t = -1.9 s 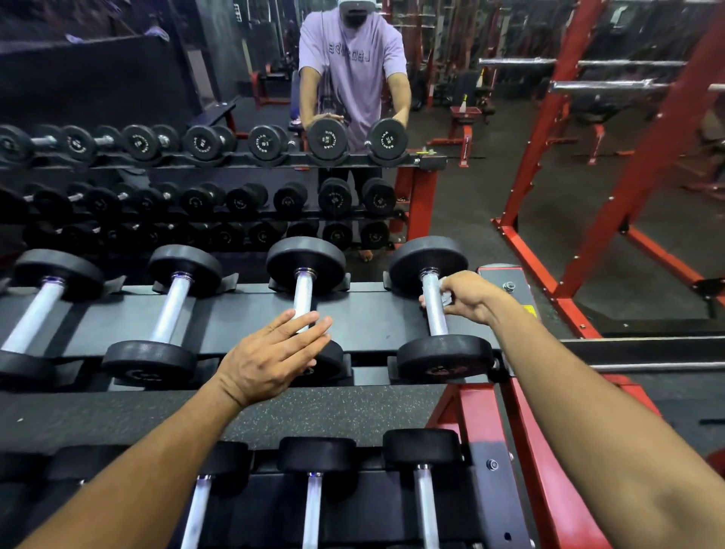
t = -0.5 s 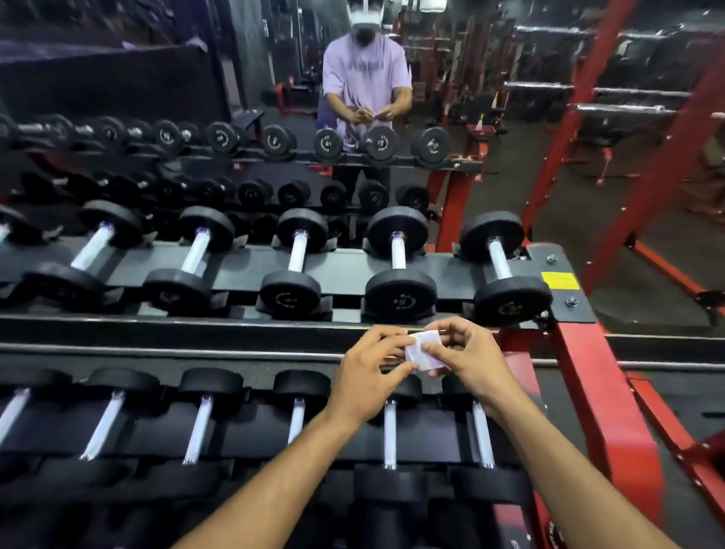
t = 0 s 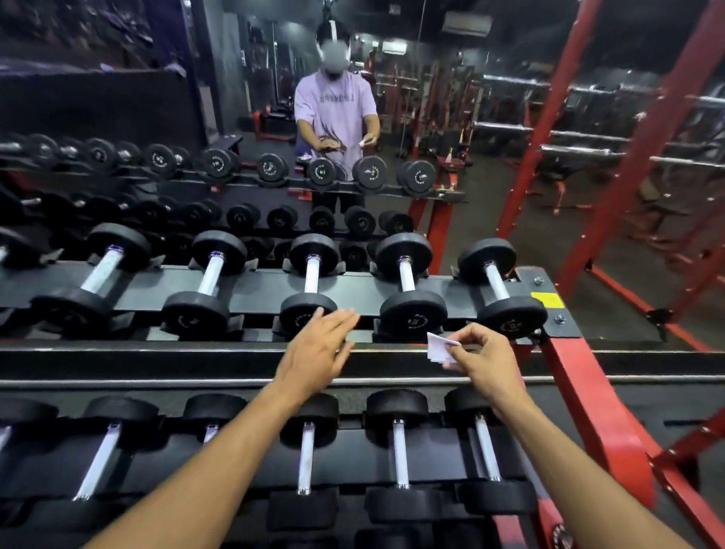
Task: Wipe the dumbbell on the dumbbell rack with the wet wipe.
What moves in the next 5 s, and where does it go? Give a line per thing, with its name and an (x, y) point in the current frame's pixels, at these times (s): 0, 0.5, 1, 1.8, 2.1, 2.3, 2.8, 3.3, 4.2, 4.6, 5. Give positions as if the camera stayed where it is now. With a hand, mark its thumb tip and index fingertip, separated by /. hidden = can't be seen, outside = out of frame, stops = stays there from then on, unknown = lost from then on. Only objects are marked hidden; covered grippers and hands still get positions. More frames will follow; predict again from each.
small white wet wipe: (442, 349) (436, 285) (404, 262) (407, 289) (410, 281) (403, 263) (409, 290) (420, 272) (417, 287) (413, 269) (417, 276)
left hand: (348, 336)/(352, 310) (344, 285)/(338, 261) (333, 288)/(329, 270) (331, 309)/(335, 285) (330, 310)/(334, 284) (331, 311)/(335, 285) (332, 295)/(337, 279) (328, 290)/(330, 283) stops
right hand: (449, 347)/(448, 345) (444, 293)/(439, 288) (413, 266)/(405, 262) (409, 290)/(404, 292) (413, 282)/(405, 284) (418, 269)/(409, 269) (414, 293)/(411, 289) (420, 275)/(417, 270) (420, 293)/(417, 292) (413, 274)/(414, 273) (418, 272)/(415, 274)

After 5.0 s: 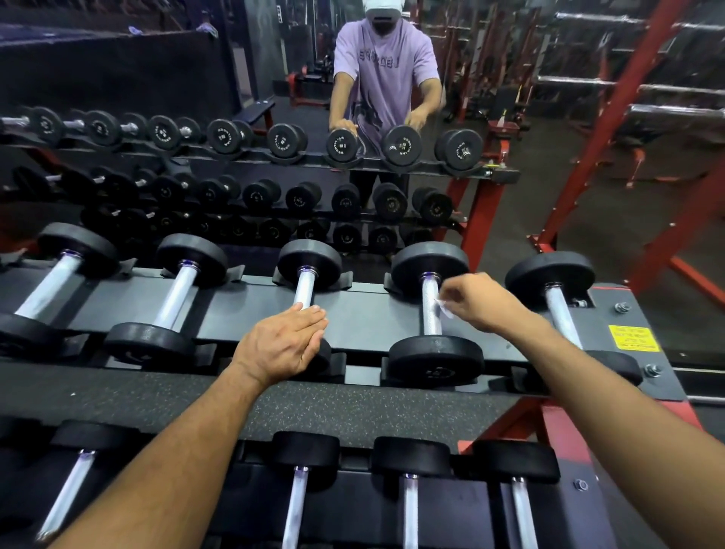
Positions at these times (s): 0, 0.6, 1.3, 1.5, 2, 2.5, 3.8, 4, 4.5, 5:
small white wet wipe: (445, 308) (464, 336) (441, 284) hidden hidden hidden (431, 330) (445, 299) (439, 348) (359, 411)
left hand: (318, 330)/(323, 317) (317, 330)/(320, 318) (318, 328)/(321, 320) (318, 330)/(321, 321) (315, 328)/(318, 321) (314, 328)/(317, 319) (315, 328)/(318, 320) (314, 330)/(316, 325) (308, 342)/(310, 331) (232, 446)/(239, 390)
right hand: (447, 302)/(441, 305) (455, 315)/(450, 310) (440, 287)/(436, 282) (415, 278)/(414, 286) (440, 320)/(424, 329) (425, 295)/(421, 302) (438, 331)/(432, 323) (440, 317)/(440, 307) (446, 348)/(440, 348) (363, 398)/(357, 407)

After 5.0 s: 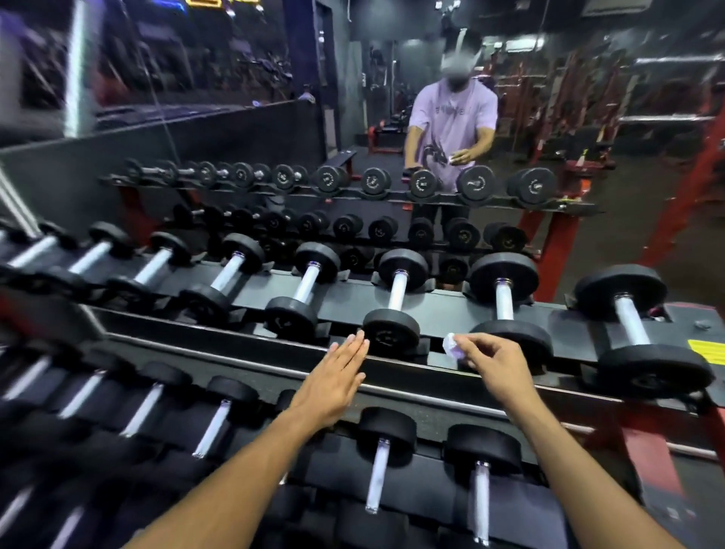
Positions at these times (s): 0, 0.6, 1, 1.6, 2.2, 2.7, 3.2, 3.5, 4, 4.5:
small white wet wipe: (453, 346) (377, 342) (399, 308) (395, 276) (387, 305) (397, 278) (390, 307) (404, 284) (403, 310) (404, 277)
left hand: (359, 372)/(362, 339) (298, 334)/(305, 307) (306, 312)/(320, 305) (314, 316)/(321, 292) (313, 315)/(319, 292) (312, 315)/(320, 292) (311, 314)/(318, 292) stops
right hand: (455, 343)/(451, 346) (381, 346)/(381, 333) (401, 312)/(397, 302) (397, 278)/(396, 274) (386, 308)/(386, 305) (396, 282)/(393, 280) (390, 310)/(387, 305) (406, 287)/(404, 283) (403, 316)/(402, 315) (405, 279)/(403, 278)

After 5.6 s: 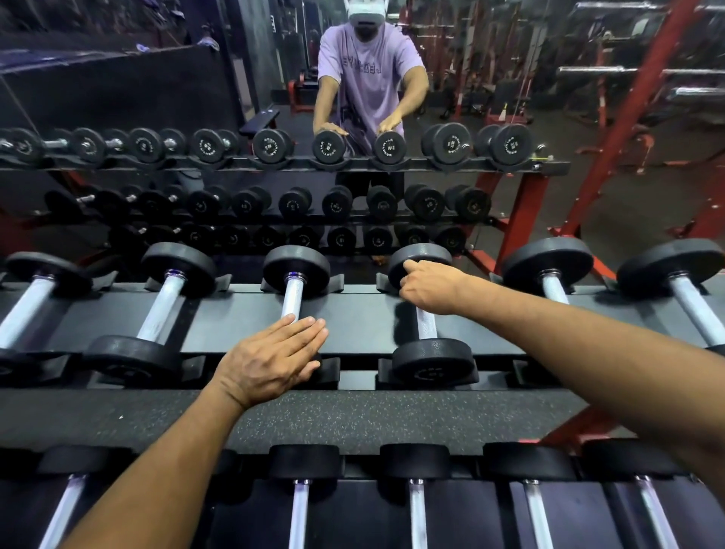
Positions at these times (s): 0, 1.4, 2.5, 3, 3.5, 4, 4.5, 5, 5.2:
small white wet wipe: hidden (420, 297) (435, 314) (435, 309) (442, 329) (426, 349) (240, 394) (259, 334) (278, 310)
left hand: (314, 355)/(321, 325) (316, 354)/(321, 325) (315, 354)/(322, 327) (315, 354)/(321, 326) (320, 354)/(324, 328) (284, 397)/(291, 352) (116, 397)/(128, 346) (141, 340)/(160, 316) (154, 346)/(160, 315)
right hand: (421, 298)/(424, 304) (429, 297)/(424, 295) (430, 308)/(412, 309) (432, 304)/(413, 303) (441, 333)/(446, 338) (427, 348)/(409, 350) (252, 390)/(239, 400) (263, 330)/(256, 339) (279, 310)/(276, 311)

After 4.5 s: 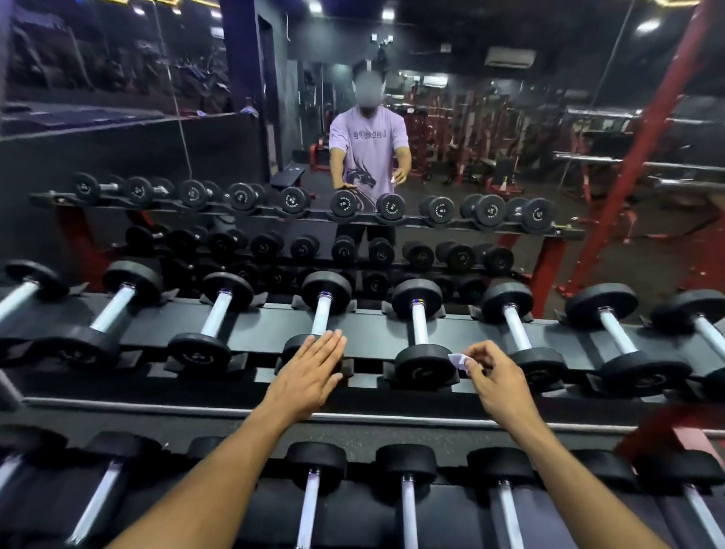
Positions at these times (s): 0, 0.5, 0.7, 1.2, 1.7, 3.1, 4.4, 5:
small white wet wipe: (460, 361) (444, 331) (433, 321) (417, 307) (418, 337) hidden (432, 338) (411, 306)
left hand: (337, 373)/(338, 339) (340, 337)/(343, 322) (343, 342)/(341, 321) (343, 343)/(337, 320) (342, 342)/(335, 320) (340, 340)/(333, 319) stops
right hand: (465, 360)/(464, 363) (445, 329)/(444, 334) (434, 321)/(432, 321) (417, 309)/(415, 306) (415, 336)/(416, 335) (419, 345)/(417, 347) (428, 344)/(429, 339) (416, 303)/(413, 307)

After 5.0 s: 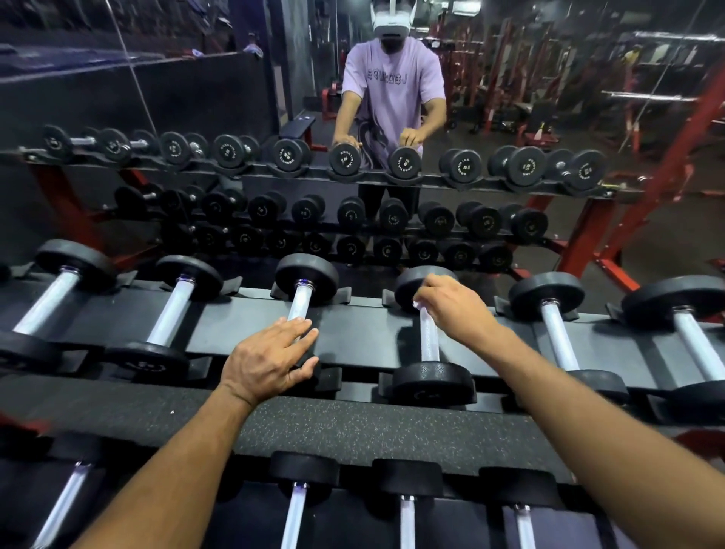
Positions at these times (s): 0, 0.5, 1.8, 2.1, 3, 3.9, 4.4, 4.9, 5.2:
small white wet wipe: (418, 304) (417, 345) (443, 314) (417, 314) (419, 328) (461, 469) outside outside outside
left hand: (315, 350)/(309, 326) (312, 348)/(307, 326) (313, 350)/(309, 328) (313, 350)/(309, 328) (313, 352)/(308, 330) (328, 419)/(330, 385) outside outside outside
right hand: (424, 301)/(421, 306) (422, 338)/(418, 346) (446, 324)/(445, 319) (432, 320)/(420, 312) (431, 327)/(417, 328) (468, 473)/(447, 456) outside outside outside

